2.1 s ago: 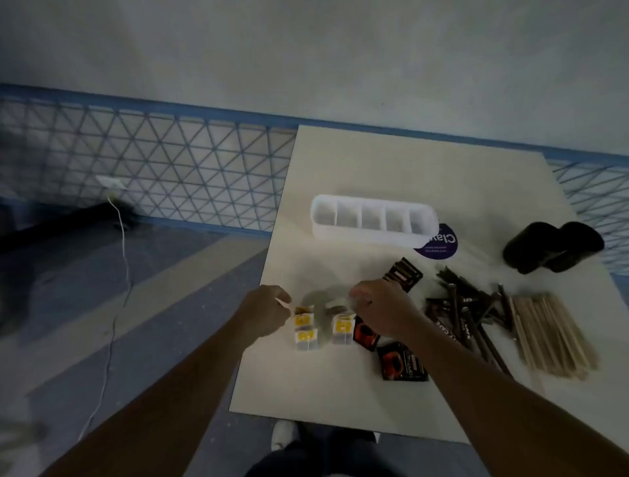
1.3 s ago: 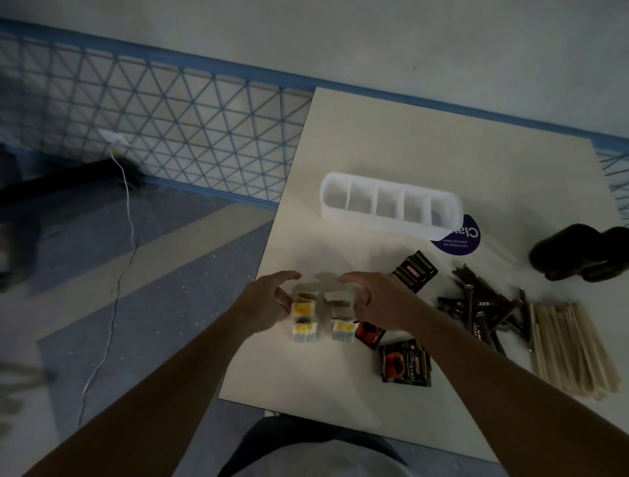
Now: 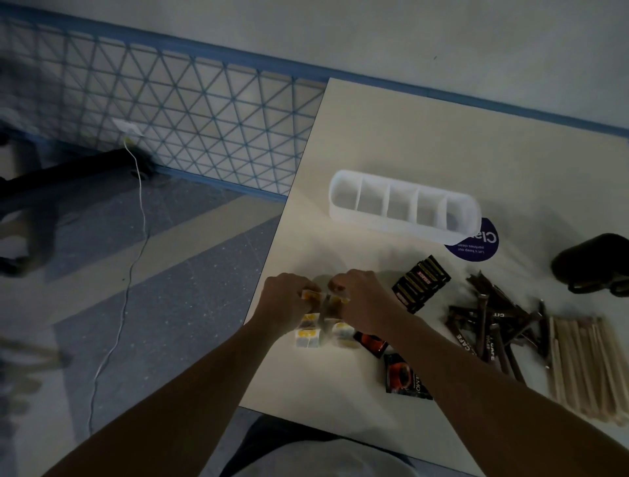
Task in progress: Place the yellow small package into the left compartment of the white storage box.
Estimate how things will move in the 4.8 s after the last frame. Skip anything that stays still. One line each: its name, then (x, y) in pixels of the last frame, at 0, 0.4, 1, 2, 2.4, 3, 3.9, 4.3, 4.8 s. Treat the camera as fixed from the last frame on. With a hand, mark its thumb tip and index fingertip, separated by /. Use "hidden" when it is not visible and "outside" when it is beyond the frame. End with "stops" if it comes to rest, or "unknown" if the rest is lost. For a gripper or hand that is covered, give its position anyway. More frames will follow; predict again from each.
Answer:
yellow-tagged tea bag bunch: (312, 298) (314, 281) (337, 184) (350, 194) stops
yellow-tagged tea bag bunch: (336, 304) (348, 282) (383, 194) (370, 196) stops
left hand: (320, 294)/(320, 292) (324, 281)/(321, 277) (338, 177)/(338, 180) (351, 178)/(358, 176) (350, 179)/(357, 176) (352, 180)/(358, 178) (343, 183)/(346, 181) (329, 258)/(325, 256) (320, 353)/(317, 312)
right hand: (335, 307)/(329, 287) (346, 287)/(345, 286) (380, 194)/(379, 197) (378, 193)/(372, 191) (377, 191)/(373, 192) (377, 192)/(373, 193) (383, 194)/(378, 191) (351, 277)/(346, 266) (336, 356)/(326, 300)

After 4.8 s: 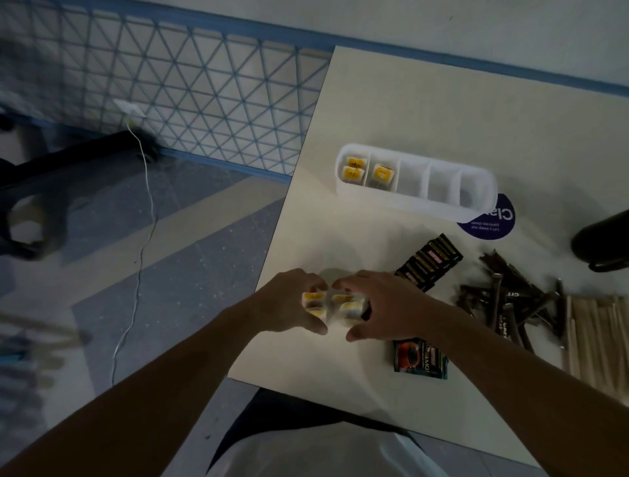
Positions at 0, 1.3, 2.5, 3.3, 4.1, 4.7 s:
yellow-tagged tea bag bunch: (314, 303) (327, 250) (357, 172) (358, 169) (357, 165) (360, 164)
yellow-tagged tea bag bunch: (349, 307) (360, 259) (380, 174) (378, 174) (381, 171) (380, 168)
left hand: (327, 333)/(324, 292) (334, 246)/(330, 246) (351, 165)/(358, 164) (353, 163)/(362, 162) (351, 155)/(354, 154) (355, 154)/(360, 151)
right hand: (343, 336)/(334, 280) (354, 261)/(359, 260) (383, 170)/(378, 170) (387, 180)/(380, 177) (392, 172)/(387, 167) (391, 162)/(387, 160)

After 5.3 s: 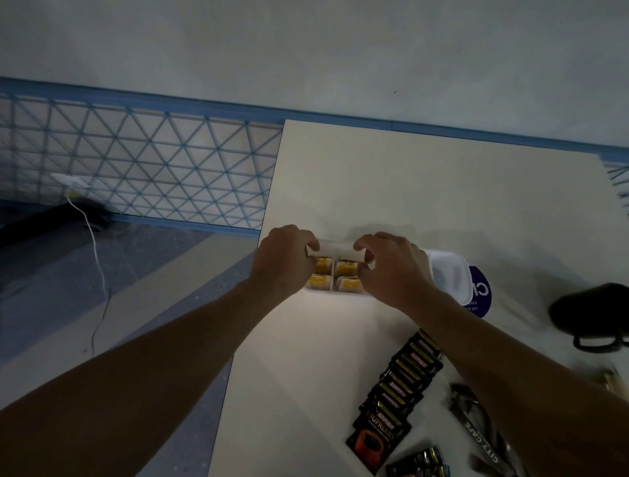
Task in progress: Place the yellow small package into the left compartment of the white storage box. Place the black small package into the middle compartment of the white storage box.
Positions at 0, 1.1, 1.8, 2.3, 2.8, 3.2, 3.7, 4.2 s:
black coffee sachet stack: (417, 464) (417, 464) (409, 453) (400, 448) (384, 433) (383, 399) (377, 308) (391, 255)
black coffee sachets: (372, 443) (372, 443) (376, 447) (370, 437) (361, 431) (373, 415) hidden hidden
left hand: (315, 255)/(317, 242) (388, 385)/(389, 388) (388, 460)/(369, 412) (375, 444)/(365, 420) (359, 435)/(370, 433) (382, 423)/(388, 409) (371, 329)/(386, 325) (379, 285)/(362, 229)
right hand: (362, 263)/(353, 247) (425, 405)/(417, 396) outside/(434, 440) outside/(409, 440) (398, 439)/(396, 412) (387, 396)/(393, 391) (387, 342)/(382, 349) (410, 264)/(413, 272)

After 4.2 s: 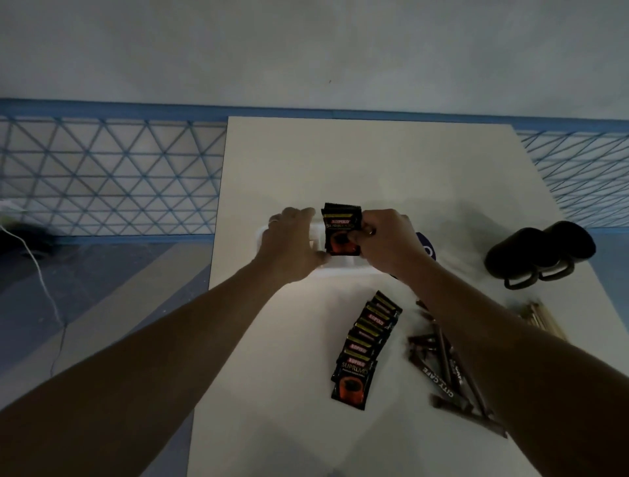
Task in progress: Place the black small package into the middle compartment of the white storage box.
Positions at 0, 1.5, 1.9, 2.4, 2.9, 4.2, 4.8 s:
black coffee sachet stack: (342, 230) (331, 235) (332, 237) (334, 244) (328, 241) (333, 227) (333, 227)
left hand: (331, 255)/(310, 208) (331, 273)/(313, 221) (331, 272)/(310, 216) (330, 273)/(310, 216) (331, 271)/(312, 221) (346, 262)/(330, 219) (360, 397)/(339, 335)
right hand: (355, 232)/(358, 239) (346, 233)/(341, 232) (343, 234)/(335, 211) (342, 240)/(335, 225) (327, 258)/(330, 217) (362, 240)/(359, 213) (365, 350)/(371, 317)

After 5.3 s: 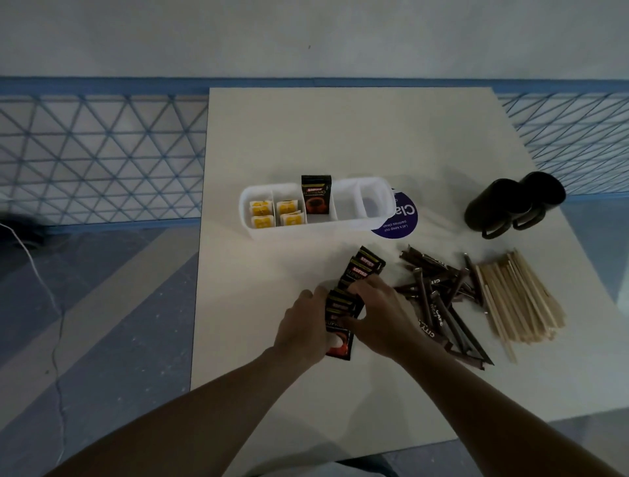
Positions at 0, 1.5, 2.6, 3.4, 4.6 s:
black coffee sachet bunch: (341, 323) (321, 192) (318, 199) (313, 205) (315, 199)
left hand: (343, 339)/(334, 293) (319, 221)/(286, 171) (315, 226)/(288, 176) stops
right hand: (339, 318)/(346, 292) (332, 197)/(329, 186) (336, 189)/(325, 187) (327, 209)/(321, 205) (324, 198)/(332, 180)

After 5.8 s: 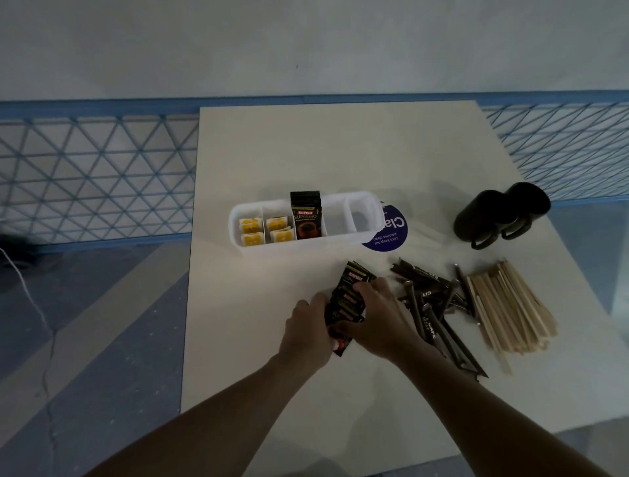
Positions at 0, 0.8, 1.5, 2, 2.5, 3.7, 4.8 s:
black coffee sachet bunch: (345, 309) (340, 257) (317, 207) (306, 217) (304, 218) (301, 221) (307, 214)
left hand: (339, 338)/(329, 300) (335, 271)/(330, 265) (298, 232)/(270, 185) (296, 237)/(266, 192) (297, 237)/(265, 193) (297, 237)/(265, 193) (294, 216)/(298, 213)
right hand: (333, 325)/(352, 290) (342, 263)/(345, 241) (330, 207)/(324, 200) (313, 220)/(306, 202) (303, 227)/(297, 208) (304, 221)/(308, 218) (327, 216)/(316, 205)

